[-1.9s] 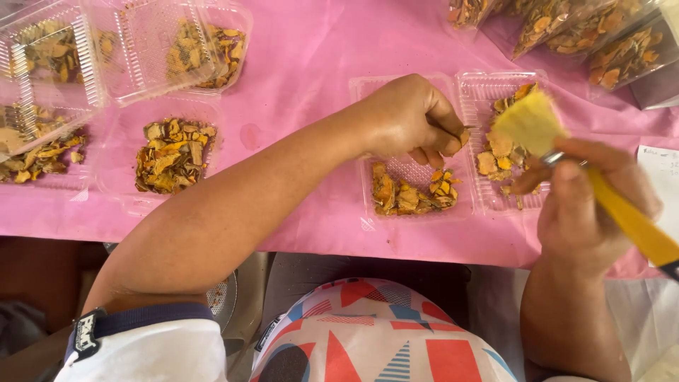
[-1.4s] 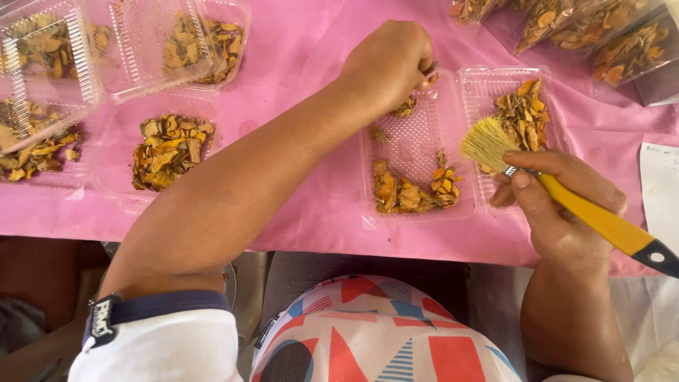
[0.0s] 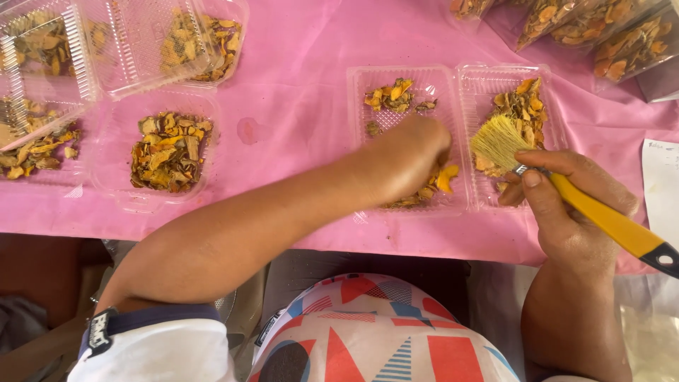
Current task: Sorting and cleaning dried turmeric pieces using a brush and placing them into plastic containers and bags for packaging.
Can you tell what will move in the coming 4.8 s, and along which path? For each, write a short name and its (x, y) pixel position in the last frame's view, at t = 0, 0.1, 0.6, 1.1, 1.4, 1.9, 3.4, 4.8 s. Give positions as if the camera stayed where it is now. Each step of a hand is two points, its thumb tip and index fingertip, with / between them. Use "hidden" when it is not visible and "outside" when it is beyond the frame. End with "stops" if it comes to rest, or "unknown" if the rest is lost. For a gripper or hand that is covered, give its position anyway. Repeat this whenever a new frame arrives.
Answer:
yellow-handled brush: (578, 198) (575, 197) (555, 193) (543, 194) (541, 208) (517, 213) (576, 199) (565, 197)
bright orange turmeric slice: (447, 175) (448, 151) (431, 138) (432, 131) (432, 126) (430, 107) hidden hidden
left hand: (421, 164)/(433, 174) (428, 149)/(439, 152) (422, 149)/(432, 139) (416, 147)/(428, 147) (425, 139)/(432, 133) (422, 118)/(426, 113) (412, 158)/(422, 163) (385, 85)/(390, 85)
right hand: (528, 170)/(522, 155) (523, 168)/(517, 154) (489, 174)/(483, 158) (482, 172)/(472, 159) (471, 190)/(459, 175) (463, 194)/(451, 179) (527, 170)/(521, 156) (519, 161)/(515, 149)

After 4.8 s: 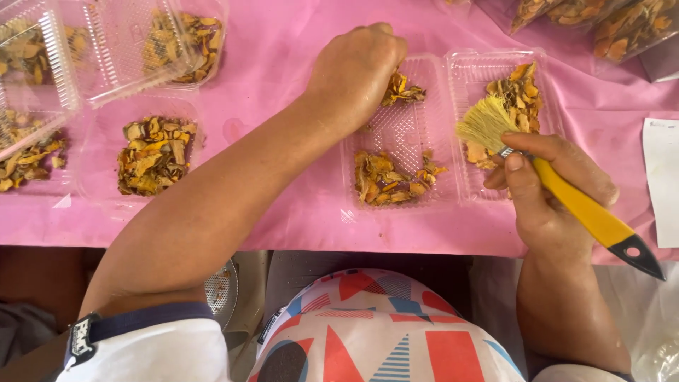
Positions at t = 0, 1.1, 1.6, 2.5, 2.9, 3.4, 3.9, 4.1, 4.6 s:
yellow-handled brush: (560, 189) (533, 185) (534, 185) (536, 196) (535, 182) (533, 189) (518, 188) (519, 187) (510, 186)
left hand: (373, 77)/(378, 77) (414, 176)/(415, 181) (428, 178)/(426, 178) (432, 145)/(433, 145) (415, 140)/(416, 143) (372, 80)/(374, 84) (367, 152)/(372, 164) (367, 151)/(372, 163) (387, 164)/(391, 174)
right hand: (511, 152)/(507, 140) (489, 149)/(486, 141) (489, 149)/(488, 140) (478, 180)/(466, 167) (485, 159)/(476, 148) (481, 162)/(472, 151) (469, 163)/(462, 150) (471, 161)/(465, 146) (466, 161)/(461, 150)

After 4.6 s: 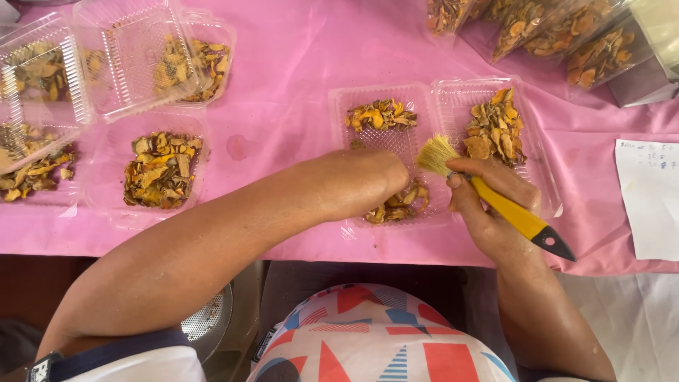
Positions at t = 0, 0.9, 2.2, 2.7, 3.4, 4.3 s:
yellow-handled brush: (495, 199) (572, 134) (538, 120) (524, 83) (519, 82) (500, 88)
left hand: (382, 178)/(386, 188) (355, 174)/(361, 176) (384, 123)/(391, 90) (360, 104)/(377, 64) (403, 166)/(418, 161) (390, 155)/(433, 123)
right hand: (455, 176)/(450, 166) (490, 111)/(479, 96) (452, 123)/(439, 114) (465, 76)/(453, 68) (460, 70)/(452, 67) (449, 79)/(440, 74)

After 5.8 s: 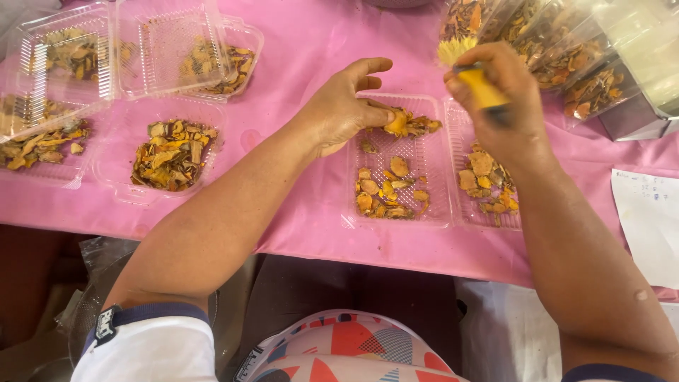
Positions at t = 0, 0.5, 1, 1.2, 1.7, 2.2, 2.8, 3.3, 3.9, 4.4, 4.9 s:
yellow-handled brush: (477, 85) (520, 95) (538, 85) (546, 80) (553, 83) (504, 119) (521, 100) (520, 103) (540, 100) (521, 132) (524, 100)
round orange turmeric slice: (397, 123) (407, 101) hidden hidden hidden hidden hidden hidden hidden hidden hidden
tan turmeric slice: hidden hidden hidden hidden (406, 119) (406, 105) (398, 109) (391, 112) hidden hidden hidden
small yellow turmeric piece: hidden hidden hidden hidden hidden (389, 190) (389, 190) (390, 172) (391, 148) hidden hidden
left hand: (389, 120)/(390, 64) (395, 100)/(386, 40) (392, 114)/(417, 99) (401, 137)/(417, 137) (403, 121)/(414, 108) (408, 108)/(406, 102) (358, 115)/(359, 120) (380, 184)/(384, 183) (395, 147)/(414, 119) (396, 130)/(407, 92) (379, 104)/(397, 89)
right hand: (456, 79)/(460, 68) (463, 86)/(457, 93) (486, 68)/(484, 73) (493, 61)/(492, 68) (505, 65)/(502, 71) (444, 104)/(443, 110) (457, 88)/(458, 96) (456, 88)/(460, 96) (474, 84)/(470, 88) (452, 131)/(449, 131) (469, 79)/(468, 88)

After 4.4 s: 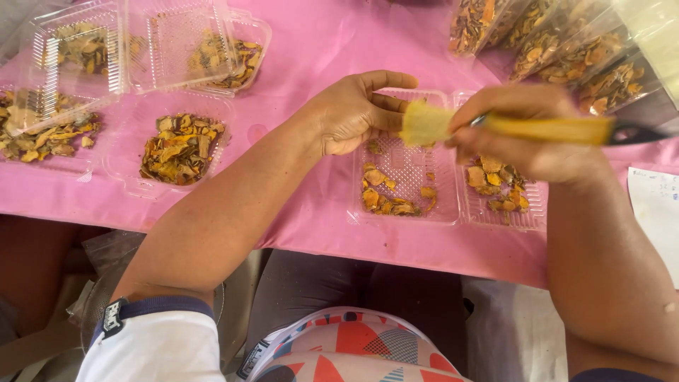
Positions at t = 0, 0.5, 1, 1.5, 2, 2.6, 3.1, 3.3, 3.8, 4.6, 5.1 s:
yellow-handled brush: (533, 128) (536, 96) (543, 94) (537, 98) (539, 97) (555, 90) (551, 98) (533, 128) (517, 125) (524, 101) (524, 102)
brownish turmeric slice: (373, 176) (373, 176) (373, 176) hidden hidden (405, 144) (412, 109) (411, 106) hidden hidden hidden
left hand: (404, 126)/(415, 87) (386, 99)/(405, 84) (375, 117)/(409, 104) (366, 171)/(371, 174) (358, 163)/(371, 179) (399, 152)/(414, 136) (413, 119)/(417, 84) (411, 110)/(413, 79) (412, 106)/(406, 73) (374, 101)/(384, 102) (387, 115)/(402, 109)
right hand: (461, 127)/(457, 127) (479, 74)/(478, 83) (486, 74)/(483, 81) (478, 79)/(477, 86) (477, 80)/(478, 85) (491, 73)/(491, 77) (478, 95)/(472, 94) (461, 136)/(453, 138) (457, 113)/(450, 112) (471, 85)/(467, 87) (470, 84)/(467, 90)

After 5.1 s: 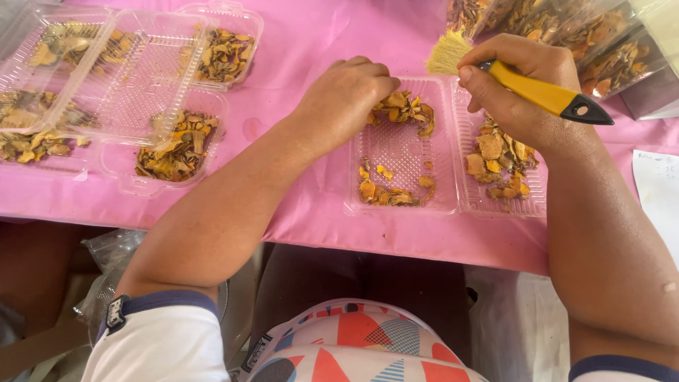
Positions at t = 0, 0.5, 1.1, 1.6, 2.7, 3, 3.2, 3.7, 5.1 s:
yellow-handled brush: (520, 85) (516, 89) (555, 81) (532, 99) (523, 87) (517, 88) (515, 89) (557, 83) (522, 87)
long pale turmeric slice: hidden hidden hidden hidden hidden hidden hidden (409, 146) (407, 106)
left hand: (381, 105)/(396, 97) (351, 172)/(373, 169) (409, 139)/(412, 132) (404, 94)/(405, 83) (416, 186)/(424, 198) (399, 196)/(423, 206) (380, 189)/(386, 198) (408, 151)/(435, 119) (405, 107)/(411, 65)
right hand: (463, 69)/(461, 74) (460, 74)/(458, 78) (478, 65)/(476, 66) (454, 100)/(450, 96) (463, 74)/(462, 75) (461, 75)/(459, 79) (460, 77)/(457, 80) (482, 75)/(477, 72) (460, 75)/(457, 77)

